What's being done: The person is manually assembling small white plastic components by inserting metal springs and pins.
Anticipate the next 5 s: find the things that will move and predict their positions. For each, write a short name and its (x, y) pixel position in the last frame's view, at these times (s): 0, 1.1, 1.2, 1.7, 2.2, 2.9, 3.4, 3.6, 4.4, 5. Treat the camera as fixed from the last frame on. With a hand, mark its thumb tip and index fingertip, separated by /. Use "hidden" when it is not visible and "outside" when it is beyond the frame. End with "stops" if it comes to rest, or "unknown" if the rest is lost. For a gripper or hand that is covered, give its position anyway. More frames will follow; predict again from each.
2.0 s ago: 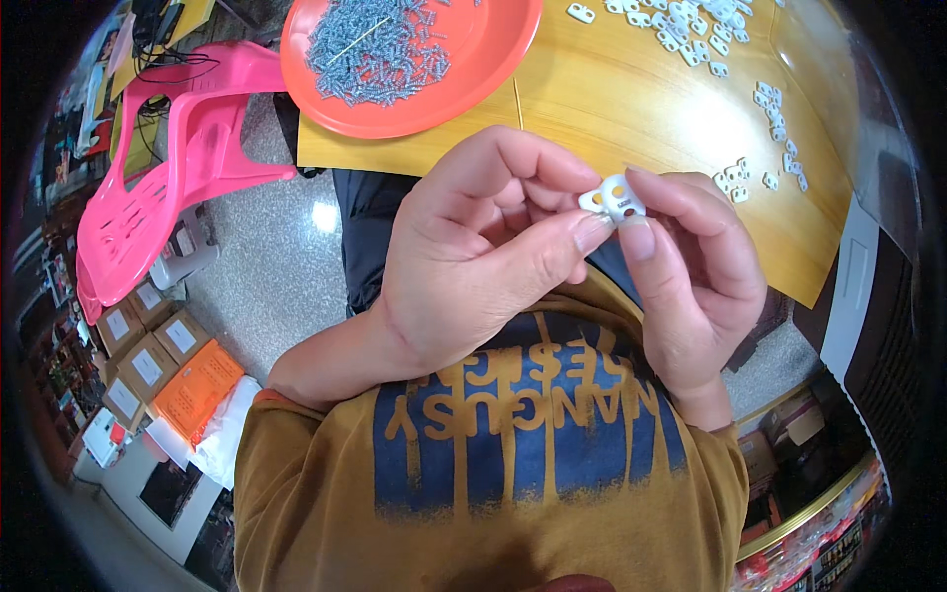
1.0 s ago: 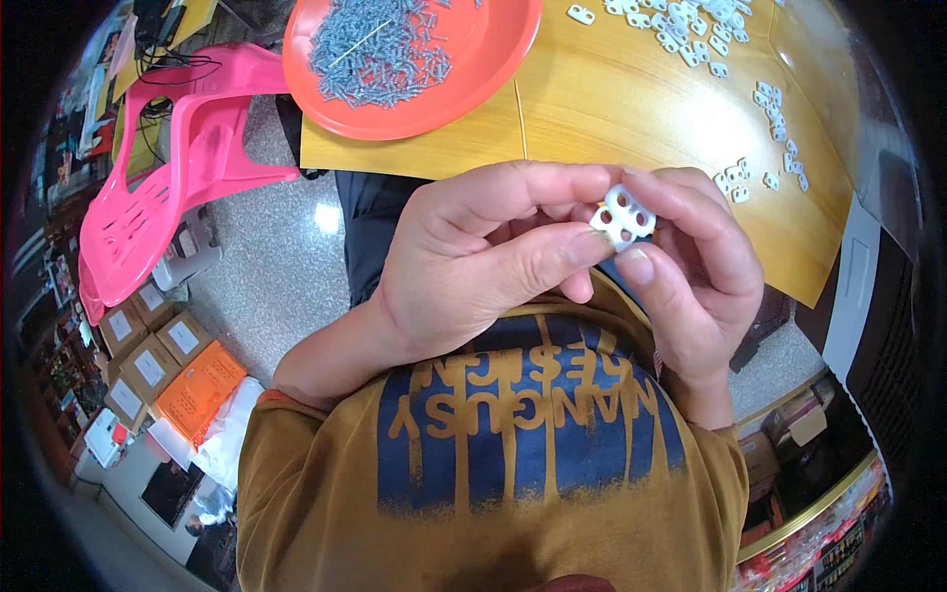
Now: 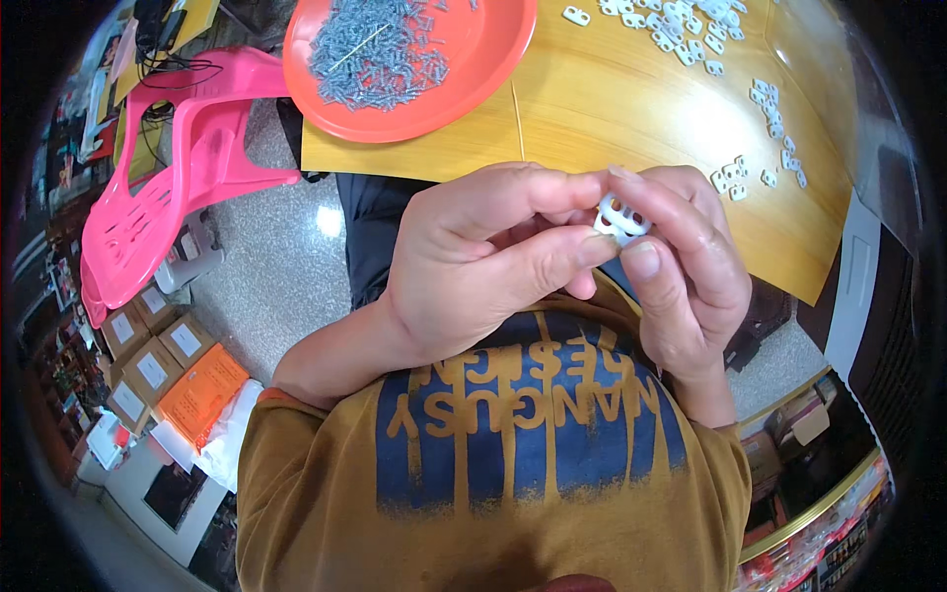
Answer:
white plastic cord lock: (621, 219) (630, 231) (623, 232) (612, 218) (532, 21) hidden hidden hidden hidden hidden
white two-hole plastic insert: hidden hidden hidden hidden hidden (732, 179) (690, 187) (669, 191) (567, 215) (544, 187)
left hand: (584, 247)/(601, 196) (606, 256)/(616, 231) (607, 251)/(613, 232) (589, 237)/(603, 194) (504, 6)/outside (697, 152)/(707, 138) (726, 176)/(722, 159) (731, 170)/(729, 157) (564, 225)/(569, 202) (547, 198)/(547, 172)
right hand: (635, 256)/(613, 178) (640, 241)/(631, 194) (640, 235)/(631, 197) (624, 231)/(615, 172) (721, 224)/(737, 188) (789, 230)/(795, 212) (785, 232)/(790, 212) (788, 227)/(791, 207) outside outside

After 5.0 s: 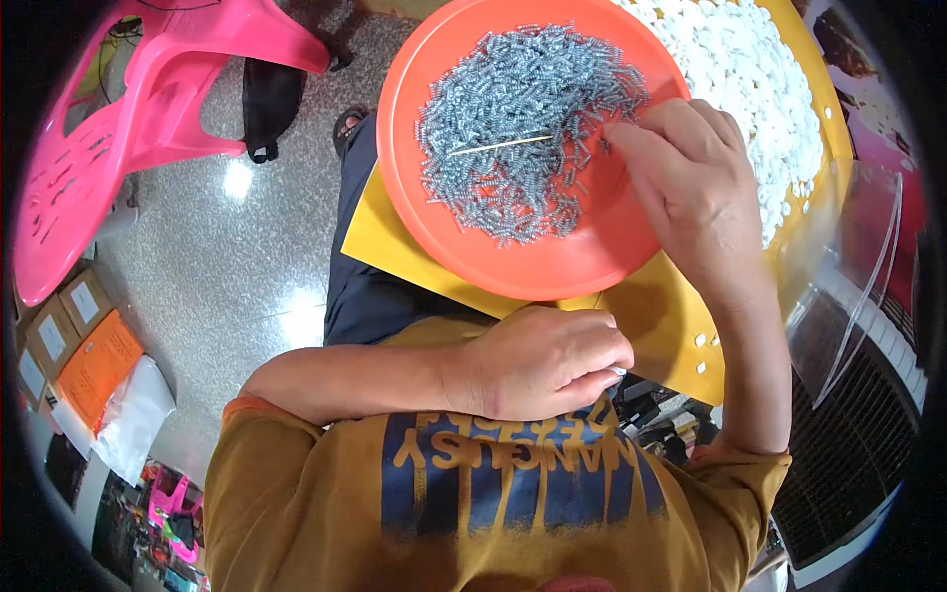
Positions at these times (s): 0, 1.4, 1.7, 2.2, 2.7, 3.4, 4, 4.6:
white two-hole plastic insert: (616, 371) (621, 421) (618, 440) (612, 453) (613, 440) (607, 448) (605, 427) (618, 436)
small metal spring: hidden (635, 398) (624, 427) (619, 430) hidden hidden (607, 424) (625, 430)
left hand: (611, 376)/(623, 362) (603, 424)/(622, 384) (596, 441)/(614, 410) (592, 449)/(607, 429) (586, 437)/(599, 425) (576, 444)/(601, 437) (581, 427)/(597, 411) (599, 439)/(618, 409)
right hand: (653, 159)/(633, 134) (644, 398)/(679, 399) (640, 422)/(665, 434) (633, 425)/(656, 440) (629, 429)/(647, 449) (621, 438)/(642, 449) (622, 417)/(641, 431) (633, 422)/(661, 437)

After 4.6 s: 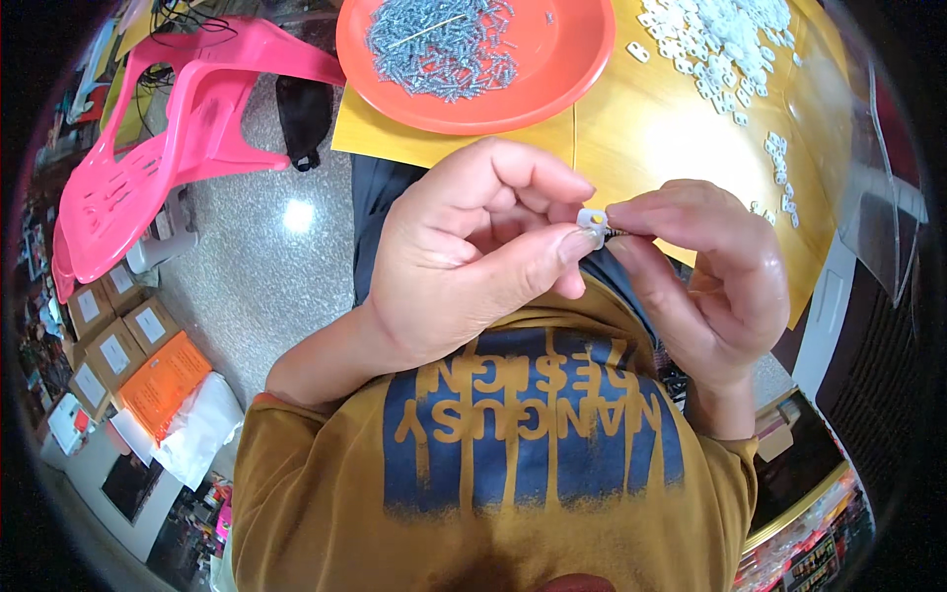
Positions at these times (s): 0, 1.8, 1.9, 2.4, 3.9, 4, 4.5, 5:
white two-hole plastic insert: (592, 223) (612, 220) (595, 219) (602, 204) (712, 151) (708, 157) (685, 178) (685, 198)
small metal spring: (613, 232) (627, 225) (612, 224) hidden (731, 165) (728, 168) (704, 187) (703, 206)
white oval plastic housing: hidden hidden hidden hidden (757, 146) (752, 160) (721, 187) (718, 205)
left hand: (571, 237)/(583, 192) (595, 217)/(603, 201) (581, 218)/(585, 202) (587, 204)/(595, 186) (694, 151)/(698, 122) (690, 155)/(695, 125) (669, 175)/(676, 149) (670, 190)/(677, 164)
right hand: (632, 240)/(655, 214) (678, 87)/(683, 79) (664, 65)/(668, 58) (743, 62)/(744, 43) (779, 144)/(752, 104) (778, 159)/(746, 115) (753, 194)/(704, 151) (747, 206)/(706, 165)

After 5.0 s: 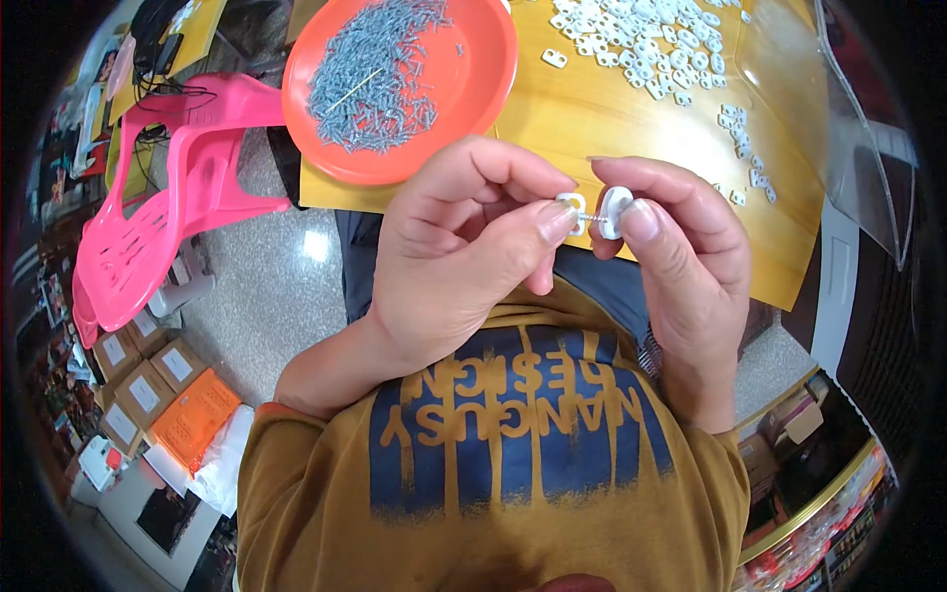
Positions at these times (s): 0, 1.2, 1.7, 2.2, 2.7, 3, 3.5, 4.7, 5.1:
white two-hole plastic insert: (570, 213) (564, 229) (564, 228) (574, 232) (576, 239) (580, 245) (585, 262) (597, 274) (599, 277)
white oval plastic housing: (614, 212) (607, 229) (601, 231) (603, 226) (599, 235) (599, 240) (599, 251) (604, 293) (608, 293)
left hand: (550, 209)/(556, 181) (549, 229)/(549, 200) (544, 227)/(551, 202) (557, 240)/(567, 208) (553, 244)/(563, 214) (549, 247)/(560, 214) (555, 268)/(579, 221) (577, 320)/(573, 257) (578, 325)/(573, 266)
right hand: (644, 206)/(601, 171) (627, 219)/(591, 179) (614, 233)/(597, 188) (609, 236)/(619, 190) (586, 261)/(611, 213) (585, 272)/(600, 210) (578, 290)/(596, 216) (617, 313)/(588, 231) (621, 311)/(586, 235)

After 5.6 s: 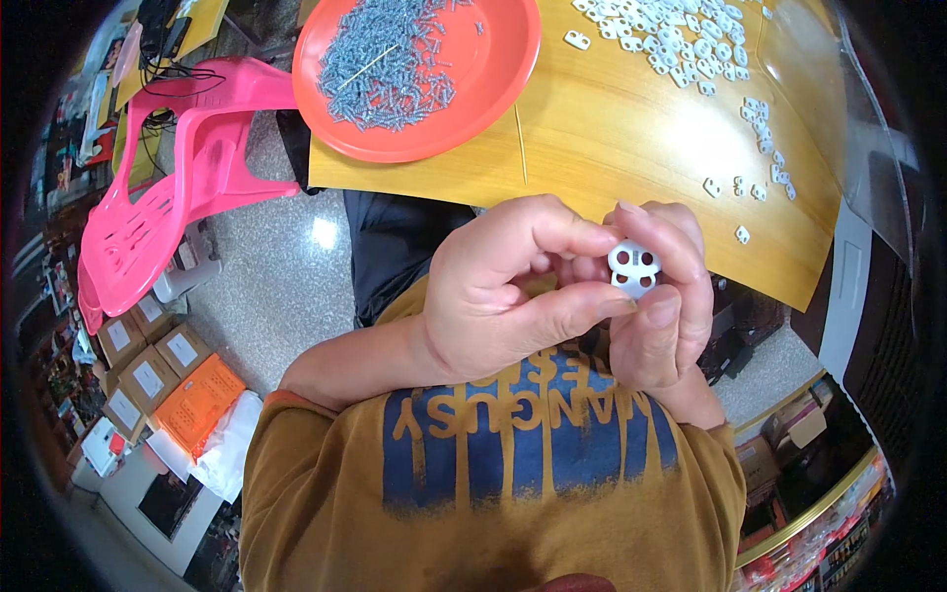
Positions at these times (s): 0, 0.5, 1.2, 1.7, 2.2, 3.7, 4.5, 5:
white two-hole plastic insert: (632, 260) (640, 269) (654, 281) (643, 278) (616, 227) hidden hidden hidden
white oval plastic housing: (635, 280) (643, 288) (657, 294) (645, 288) (616, 232) hidden hidden hidden
white two-hole plastic insert: hidden hidden hidden hidden hidden (746, 115) (745, 122) (639, 244)
left hand: (610, 313)/(607, 247) (624, 314)/(612, 264) (618, 317)/(627, 274) (604, 310)/(617, 268) (595, 244)/(598, 224) (738, 111)/(735, 102) (741, 119)/(730, 104) (632, 249)/(639, 235)
right hand: (661, 301)/(623, 208) (672, 304)/(629, 212) (688, 316)/(640, 242) (677, 312)/(634, 232) (618, 243)/(637, 205) (783, 249)/(795, 235) (782, 249)/(790, 233) (796, 225)/(802, 208)

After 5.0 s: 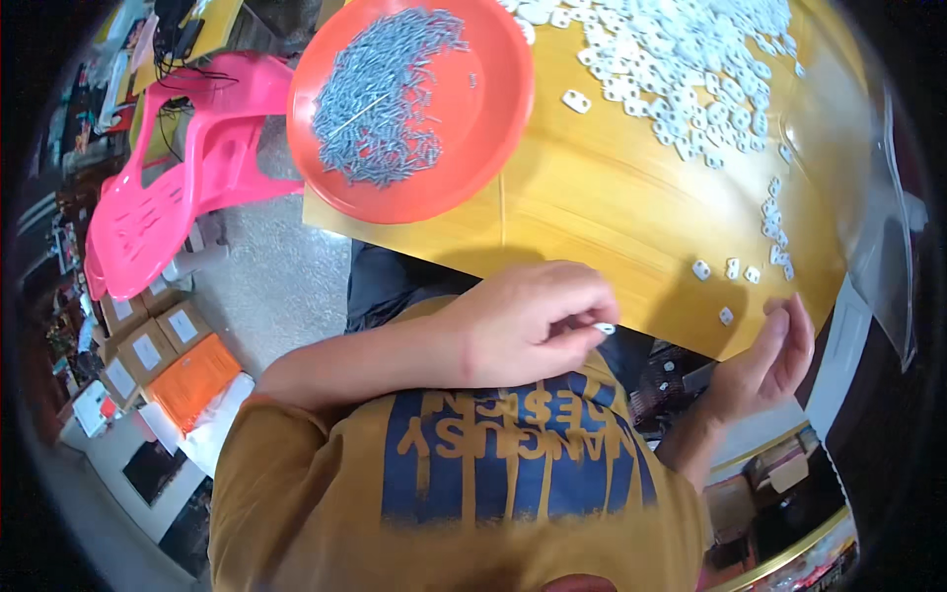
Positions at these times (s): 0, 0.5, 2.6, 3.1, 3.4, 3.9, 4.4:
white two-hole plastic insert: (604, 327) (523, 328) (417, 288) (435, 322) (437, 327) (440, 345) (468, 344)
small metal spring: hidden hidden (447, 298) (458, 330) (458, 333) (456, 351) hidden
left hand: (595, 333)/(604, 319) (505, 333)/(515, 315) (392, 298)/(409, 265) (413, 331)/(423, 298) (418, 338)/(425, 307) (414, 355)/(425, 329) (439, 348)/(455, 331)
right hand: (782, 315)/(793, 298) (485, 94)/(474, 78) (456, 313)/(464, 280) (466, 348)/(482, 325) (470, 351)/(473, 345) (464, 371)/(471, 367) (481, 368)/(490, 349)

